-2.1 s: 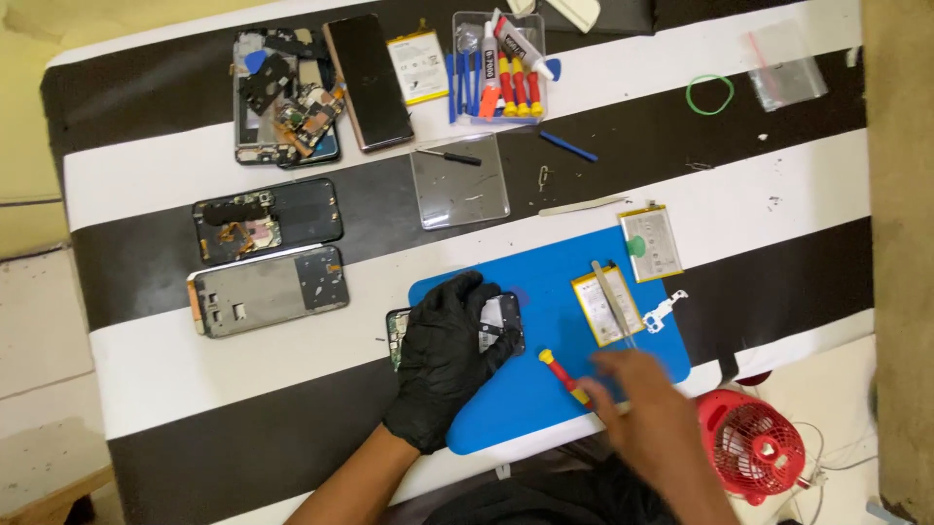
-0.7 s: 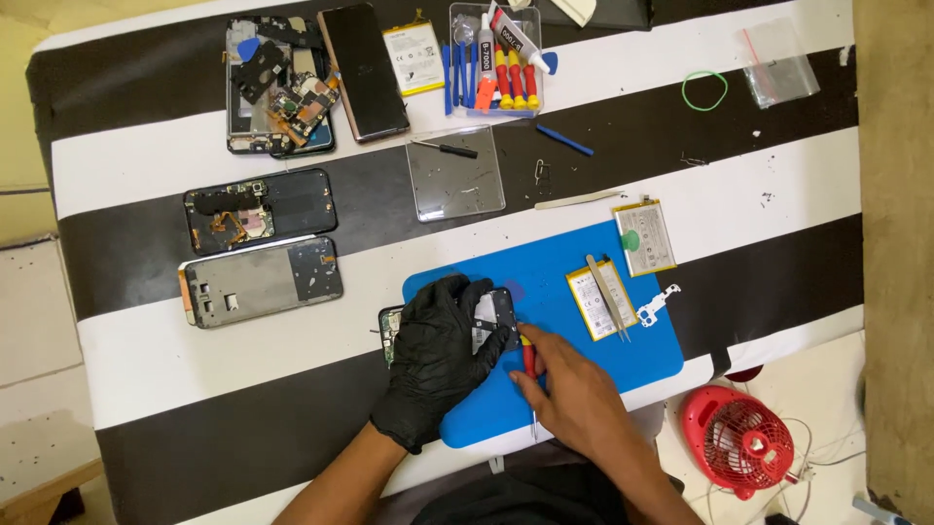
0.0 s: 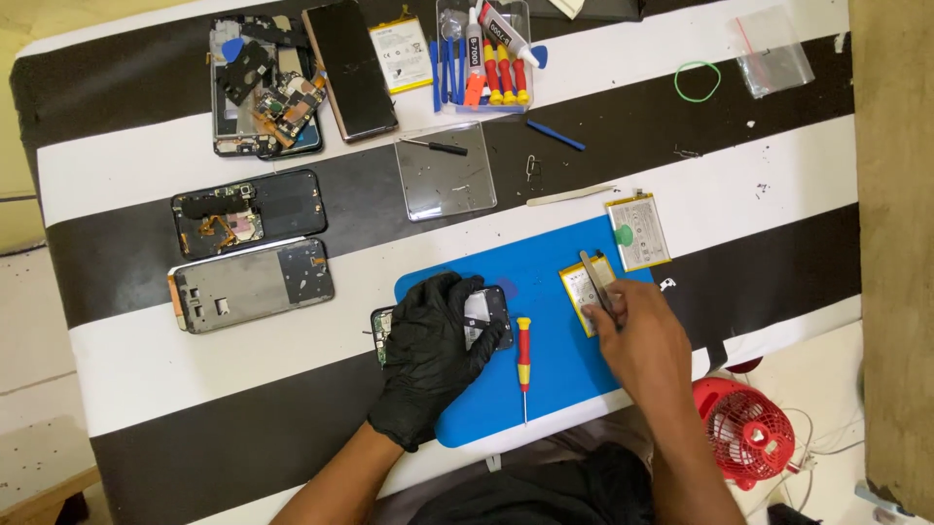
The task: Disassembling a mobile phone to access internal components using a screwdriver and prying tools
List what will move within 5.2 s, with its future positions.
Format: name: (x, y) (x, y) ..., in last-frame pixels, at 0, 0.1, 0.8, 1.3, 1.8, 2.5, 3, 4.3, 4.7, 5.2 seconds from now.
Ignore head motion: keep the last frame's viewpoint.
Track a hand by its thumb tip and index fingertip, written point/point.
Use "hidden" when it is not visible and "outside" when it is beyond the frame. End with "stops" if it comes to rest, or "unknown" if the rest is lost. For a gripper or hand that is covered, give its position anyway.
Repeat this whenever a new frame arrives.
metal tweezers: (601, 292) (601, 293) (557, 323) (566, 290) (528, 267) (514, 269) (485, 271) (465, 265) (476, 265) (531, 258)
right hand: (593, 307)/(612, 287) (591, 309)/(609, 289) (566, 332)/(566, 326) (563, 314)/(562, 286) (521, 284)/(527, 283) (505, 284)/(503, 271) (484, 284)/(481, 278) (470, 284)/(476, 281) (478, 284)/(482, 279) (516, 271)/(531, 278)

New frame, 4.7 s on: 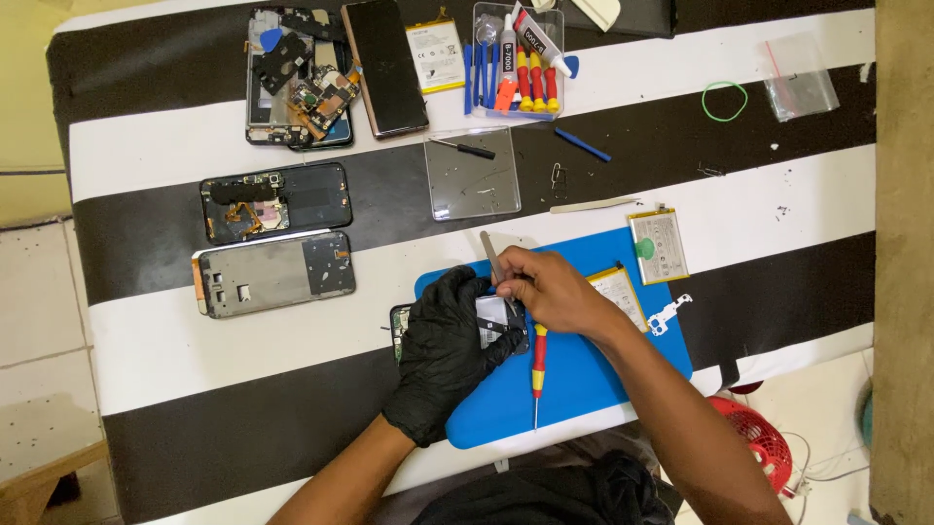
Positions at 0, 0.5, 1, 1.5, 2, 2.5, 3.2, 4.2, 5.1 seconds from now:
metal tweezers: (498, 268) (553, 265) (551, 267) (548, 270) (562, 268) (606, 269) (611, 269) (622, 266) (608, 271)
right hand: (497, 287)/(501, 283) (536, 277)/(550, 285) (536, 275)/(540, 279) (533, 276)/(538, 279) (545, 277)/(548, 276) (591, 276)/(595, 277) (586, 274)/(590, 264) (600, 272)/(604, 264) (585, 276)/(591, 266)

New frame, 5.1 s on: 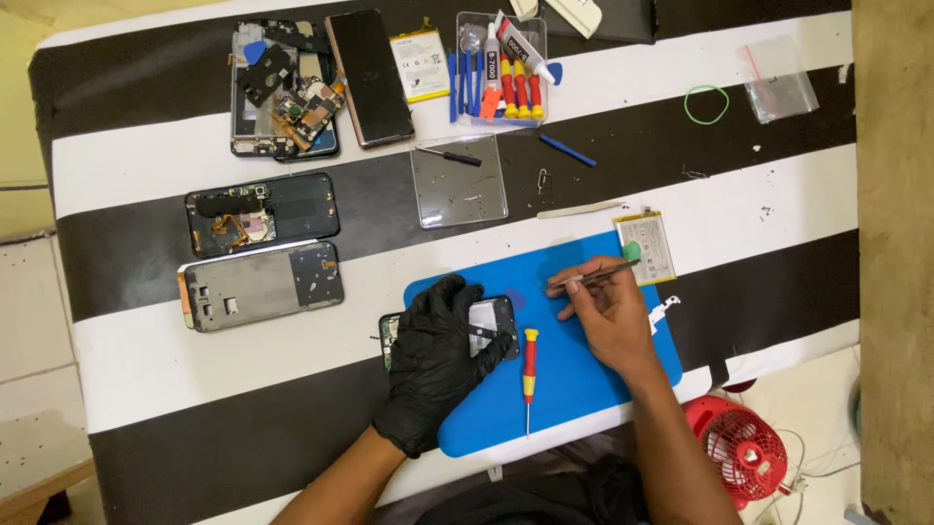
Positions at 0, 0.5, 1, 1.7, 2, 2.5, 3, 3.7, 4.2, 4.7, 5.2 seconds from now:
red and yellow screwdriver: (528, 379) (528, 379) (528, 379) (528, 379) (528, 375) (560, 295) (554, 286) (555, 286) (548, 281) stops
metal tweezers: (595, 276) (590, 297) (567, 324) (557, 323) stops
left hand: (517, 340)/(481, 279) (518, 342)/(482, 280) (507, 337)/(478, 282) (498, 318)/(477, 286) (499, 323)/(478, 288) (507, 332)/(471, 271) (507, 342)/(478, 276) (506, 354)/(483, 281) (506, 364)/(489, 287) (514, 330)/(473, 272) (510, 327)/(478, 277)
right hand: (572, 281)/(578, 271) (567, 304)/(576, 286) (555, 343)/(567, 310) (534, 366)/(539, 347) (517, 376)/(537, 326) (560, 309)/(600, 269) (555, 296)/(593, 263) (556, 294)/(593, 263) (551, 288)/(584, 254) stops

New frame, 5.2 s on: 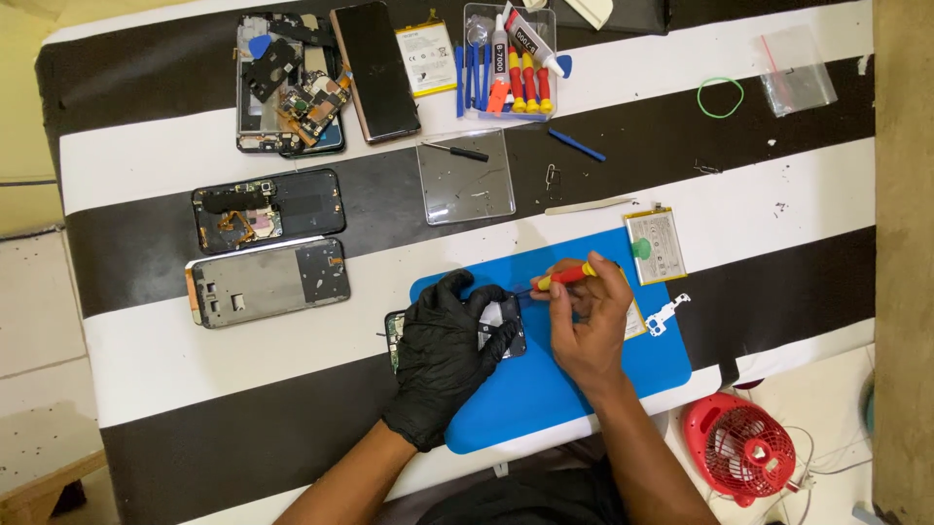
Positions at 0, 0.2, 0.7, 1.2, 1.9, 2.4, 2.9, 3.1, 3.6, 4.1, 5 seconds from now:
red and yellow screwdriver: (558, 279) (553, 282) (562, 281) (555, 352) (549, 360) (525, 364) stops
metal tweezers: (564, 321) (564, 321) (564, 321) (564, 321) (564, 321) (566, 333) (576, 344) (579, 347) (585, 336) (565, 266) (523, 250)
left hand: (516, 325)/(485, 274) (516, 325)/(489, 278) (512, 323)/(494, 286) (512, 322)/(495, 290) (513, 317)/(500, 288) (510, 321)/(495, 292) (511, 324)/(495, 291) (511, 324)/(497, 291) (512, 322)/(496, 287) (507, 340)/(497, 290) (522, 305)/(482, 267)
right hand: (559, 286)/(594, 251) (554, 287)/(588, 252) (561, 289)/(597, 253) (547, 359)/(558, 306) (541, 379)/(539, 351) (562, 336)/(564, 312) (572, 363)/(582, 351) (577, 368)/(584, 350) (581, 352)/(579, 341) (555, 290)/(559, 262) (513, 270)/(517, 237)

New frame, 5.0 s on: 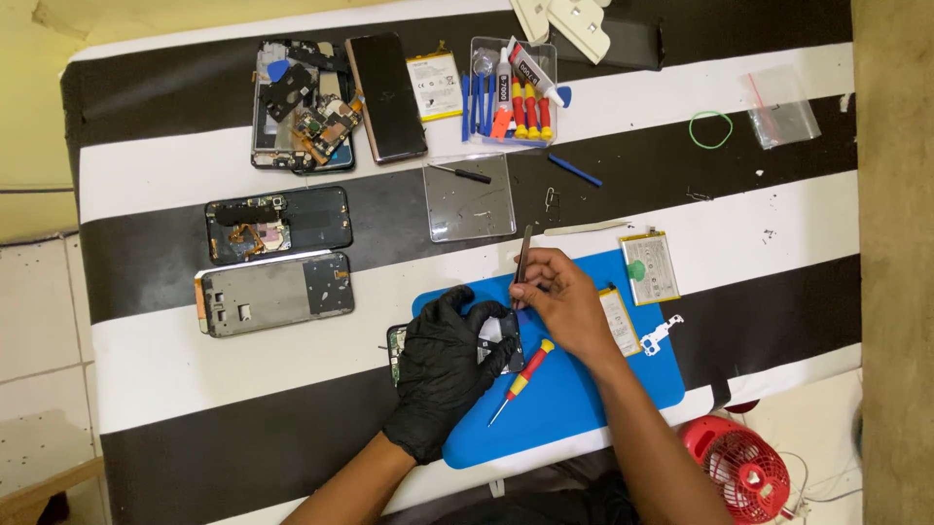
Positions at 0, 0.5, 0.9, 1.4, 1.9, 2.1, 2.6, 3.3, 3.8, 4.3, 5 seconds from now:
metal tweezers: (521, 268) (518, 266) (514, 267) (513, 264) (516, 263) (516, 265) (548, 264) (590, 276) (580, 310) (559, 309) (584, 351)
left hand: (520, 322)/(481, 284) (519, 322)/(481, 285) (520, 319)/(483, 284) (520, 318)/(482, 283) (523, 317)/(486, 282) (523, 318)/(485, 283) (529, 313)/(492, 279) (519, 353)/(490, 295) (512, 351)/(488, 299) (507, 347)/(489, 303) (510, 340)/(495, 307)
right hand: (511, 288)/(515, 256) (509, 288)/(513, 256) (506, 286)/(515, 262) (502, 280)/(511, 255) (507, 280)/(514, 254) (506, 280)/(513, 254) (533, 281)/(546, 254) (574, 288)/(593, 274) (563, 318)/(585, 304) (539, 316)/(560, 306) (572, 378)/(589, 350)

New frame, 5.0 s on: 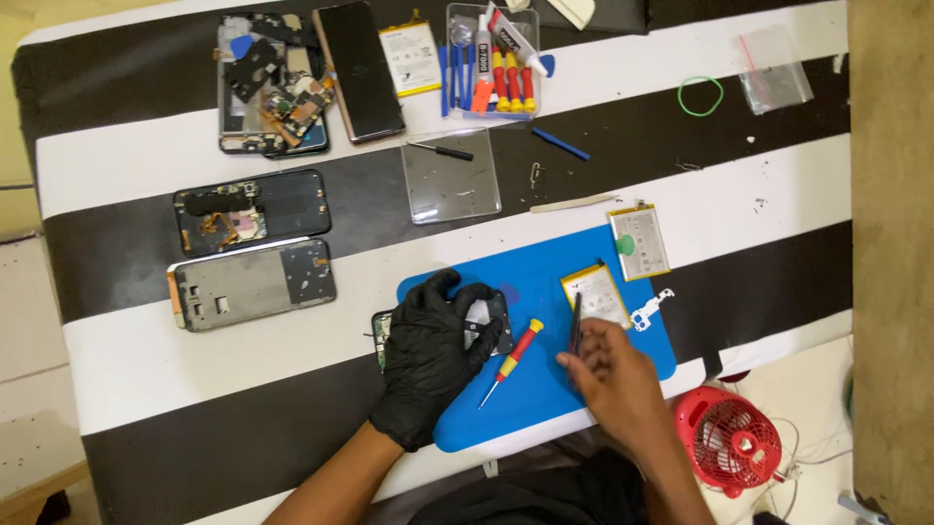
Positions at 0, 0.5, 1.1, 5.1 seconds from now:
red and yellow screwdriver: (512, 360) (512, 360) (512, 360) (531, 301)
metal tweezers: (575, 330) (569, 353) (563, 319) hidden
right hand: (564, 358)/(580, 329) (562, 382)/(574, 357) (518, 355)/(546, 328) (520, 311)/(546, 287)

